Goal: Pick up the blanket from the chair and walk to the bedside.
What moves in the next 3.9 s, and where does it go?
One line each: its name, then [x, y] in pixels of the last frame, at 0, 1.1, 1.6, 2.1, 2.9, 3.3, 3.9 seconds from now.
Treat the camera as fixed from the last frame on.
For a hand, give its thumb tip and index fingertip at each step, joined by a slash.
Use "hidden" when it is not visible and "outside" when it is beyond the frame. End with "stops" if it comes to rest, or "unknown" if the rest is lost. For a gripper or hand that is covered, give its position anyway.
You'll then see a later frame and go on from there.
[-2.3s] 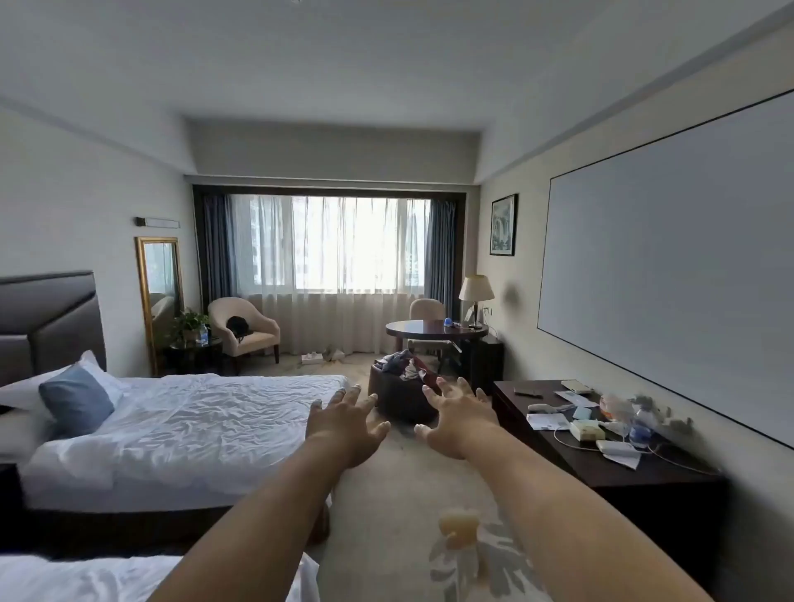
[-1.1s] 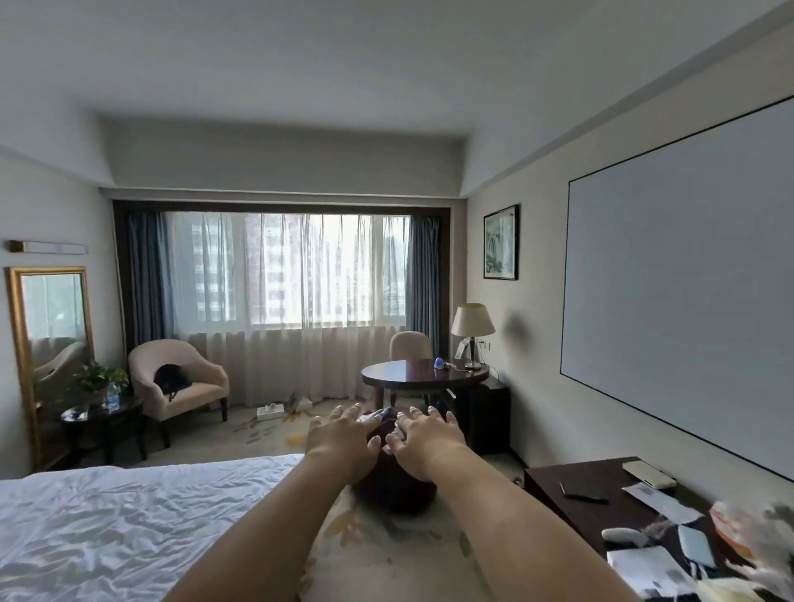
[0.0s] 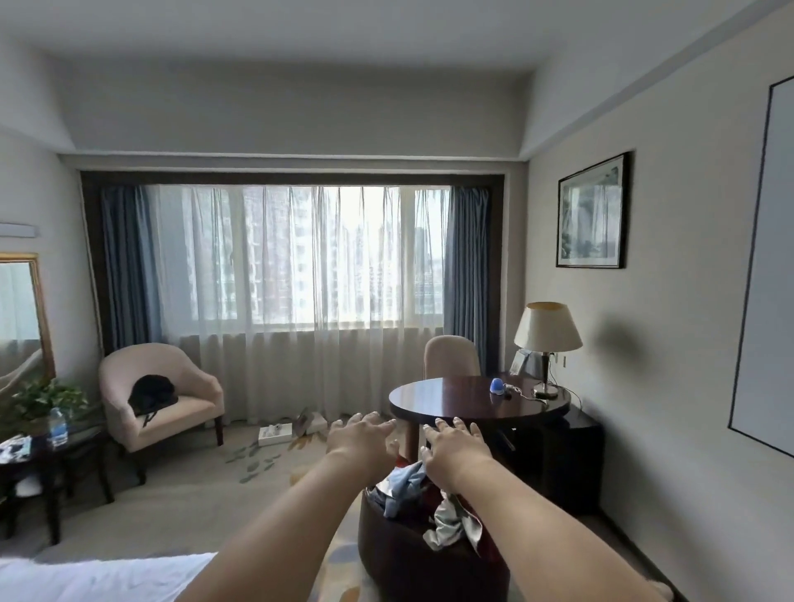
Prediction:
blue-grey blanket with red stripe: [426, 499] [426, 499] [426, 499] [426, 499] [417, 454] [415, 411] [383, 366]
left hand: [396, 439]/[394, 415] [415, 366]/[412, 361] [420, 398]/[418, 390] [423, 460]/[419, 455] [404, 432]/[405, 433] [398, 376]/[401, 372] [355, 319]/[352, 320]
right hand: [425, 442]/[426, 419] [420, 361]/[423, 354] [425, 386]/[425, 374] [427, 455]/[422, 443] [416, 428]/[411, 428] [400, 373]/[403, 373] [357, 322]/[352, 316]

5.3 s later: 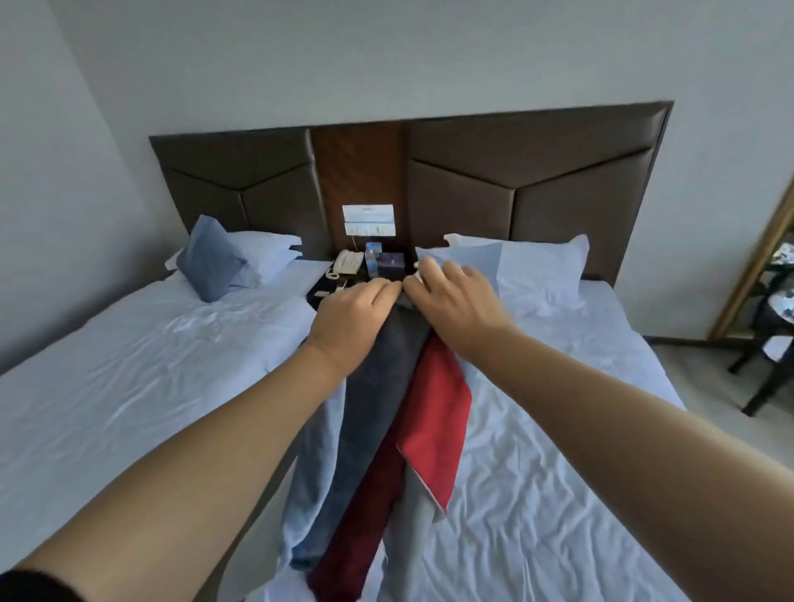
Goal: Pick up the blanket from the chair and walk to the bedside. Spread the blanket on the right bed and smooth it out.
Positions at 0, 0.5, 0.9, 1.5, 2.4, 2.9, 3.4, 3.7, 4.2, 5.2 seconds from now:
blue-grey blanket with red stripe: [378, 441] [436, 494] [424, 533] [425, 555] [446, 542] [435, 536] [445, 526] [468, 529] [542, 576] [534, 576]
left hand: [379, 300]/[389, 283] [433, 444]/[447, 430] [436, 550]/[455, 528] outside/[456, 576] [324, 577]/[347, 550] [311, 516]/[324, 509] [378, 434]/[395, 421] [503, 420]/[525, 415] [588, 554]/[600, 533] outside/[443, 570]
right hand: [434, 295]/[427, 296] [457, 449]/[448, 409] [467, 571]/[461, 520] outside/[467, 597] [363, 572]/[363, 560] [339, 531]/[340, 533] [368, 466]/[366, 472] [477, 452]/[483, 436] [726, 598]/[754, 598] outside/[448, 580]

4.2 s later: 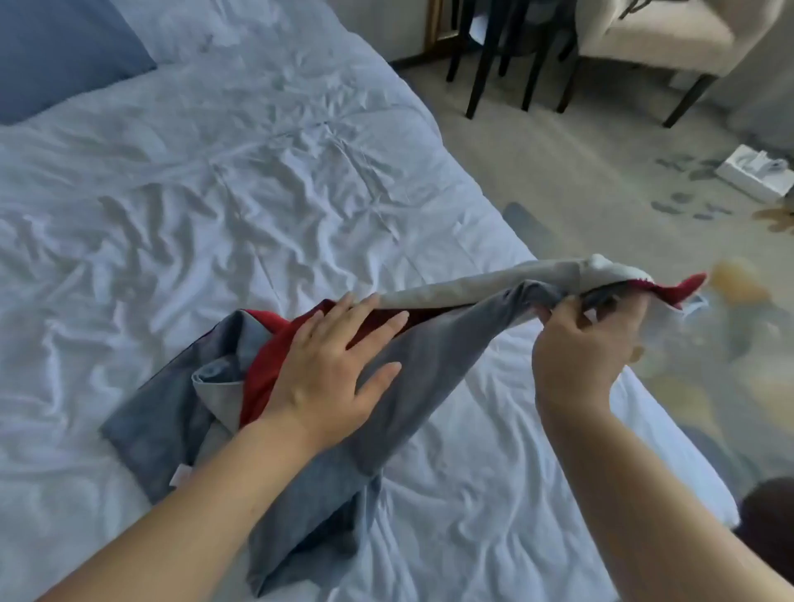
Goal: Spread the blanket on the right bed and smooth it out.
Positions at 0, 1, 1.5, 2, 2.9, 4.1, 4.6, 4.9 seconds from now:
blue-grey blanket with red stripe: [354, 403] [319, 413] [229, 433] [202, 467] [255, 510] [260, 519] [291, 517] [308, 568]
left hand: [392, 362]/[397, 316] [230, 563]/[217, 509] outside outside outside/[168, 601] [139, 572]/[150, 545] outside/[119, 574] outside
right hand: [573, 296]/[601, 273] [259, 556]/[220, 532] [257, 561]/[232, 541] [246, 570]/[205, 538] [363, 494]/[353, 470] [346, 569]/[317, 573] [423, 580]/[408, 521] outside/[374, 584]

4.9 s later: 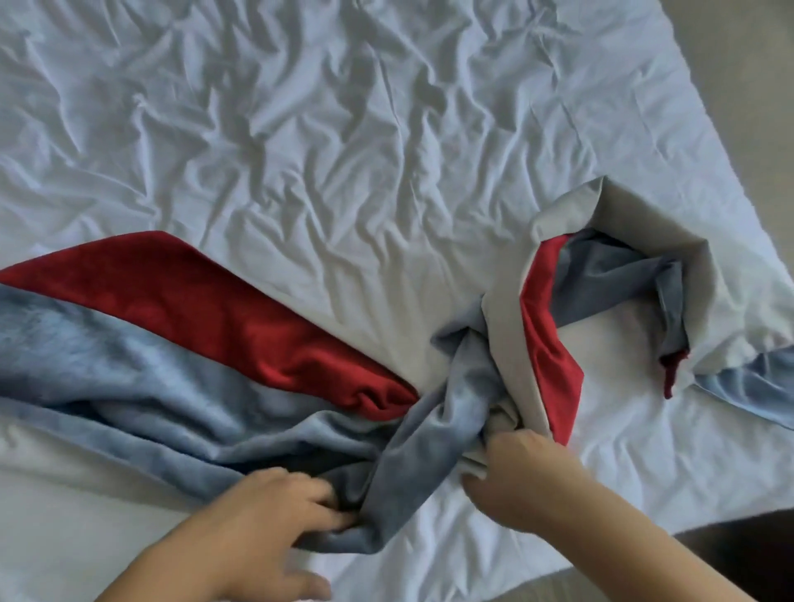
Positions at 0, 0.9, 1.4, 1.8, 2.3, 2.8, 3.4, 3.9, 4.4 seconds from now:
blue-grey blanket with red stripe: [416, 416] [476, 452] [490, 469] [477, 462] [400, 246] [336, 276] [307, 383] [220, 384] [60, 402]
left hand: [342, 580]/[365, 522] [534, 542]/[588, 451] [529, 437]/[521, 435] [477, 461]/[480, 445] [441, 220]/[436, 140] [278, 402]/[274, 339] [194, 564]/[236, 537] [26, 308]/outside outside
right hand: [465, 462]/[480, 447] [646, 507]/[628, 484] [552, 444]/[543, 427] [570, 409]/[575, 416] [516, 181]/[531, 121] [408, 366]/[383, 354] [411, 456]/[408, 410] [61, 313]/[54, 239] outside

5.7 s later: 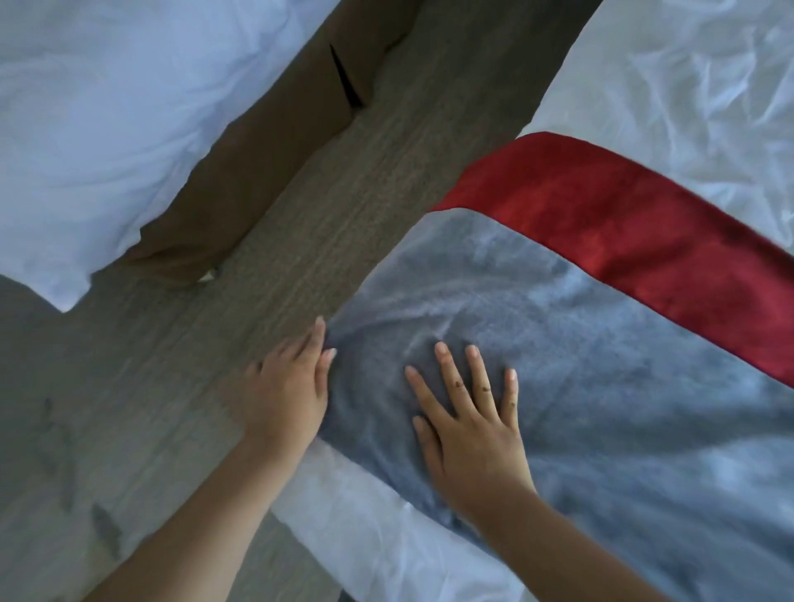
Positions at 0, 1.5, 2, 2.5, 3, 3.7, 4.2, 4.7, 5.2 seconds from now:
blue-grey blanket with red stripe: [595, 366] [746, 389] [762, 455] outside outside outside outside outside outside
left hand: [328, 349]/[315, 327] [713, 192]/[708, 203] [755, 341]/[760, 281] outside outside outside outside outside outside
right hand: [422, 418]/[418, 370] outside outside outside outside outside outside outside outside

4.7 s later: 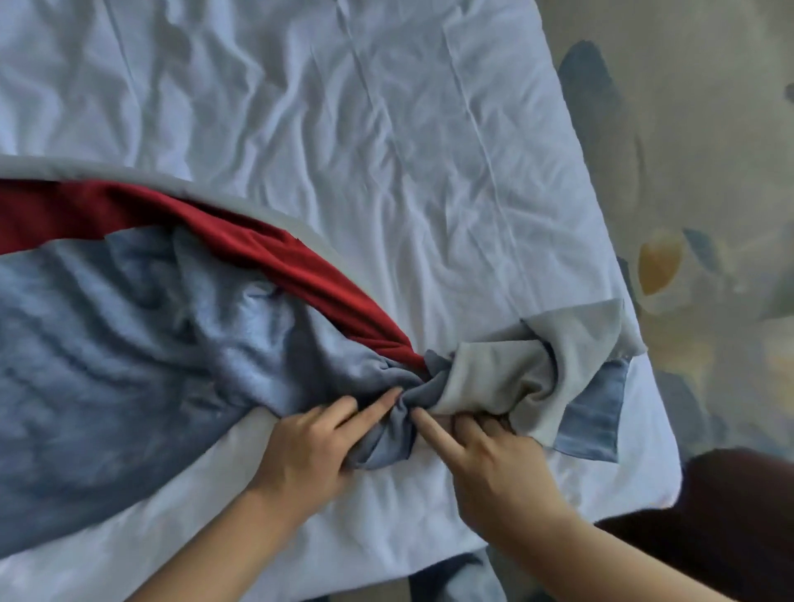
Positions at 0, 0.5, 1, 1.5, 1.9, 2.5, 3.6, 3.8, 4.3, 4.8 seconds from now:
blue-grey blanket with red stripe: [261, 341] [258, 354] [316, 376] [356, 399] [324, 384] [409, 291] [262, 290] [237, 295] [222, 311] [261, 362]
left hand: [360, 430]/[393, 387] [372, 544]/[348, 517] [477, 424]/[467, 374] [451, 417]/[458, 389] [434, 411]/[459, 392] [530, 219]/[518, 133] [325, 338]/[340, 350] [281, 381]/[270, 331] [236, 374]/[259, 341] [202, 488]/[235, 429]
right hand: [468, 469]/[423, 416] [453, 404]/[444, 350] [568, 488]/[582, 406] [648, 503]/[692, 410] [525, 439]/[539, 360] [655, 235]/[679, 129] [377, 351]/[359, 341] [389, 323]/[347, 286] [381, 367]/[354, 331] [387, 454]/[401, 453]

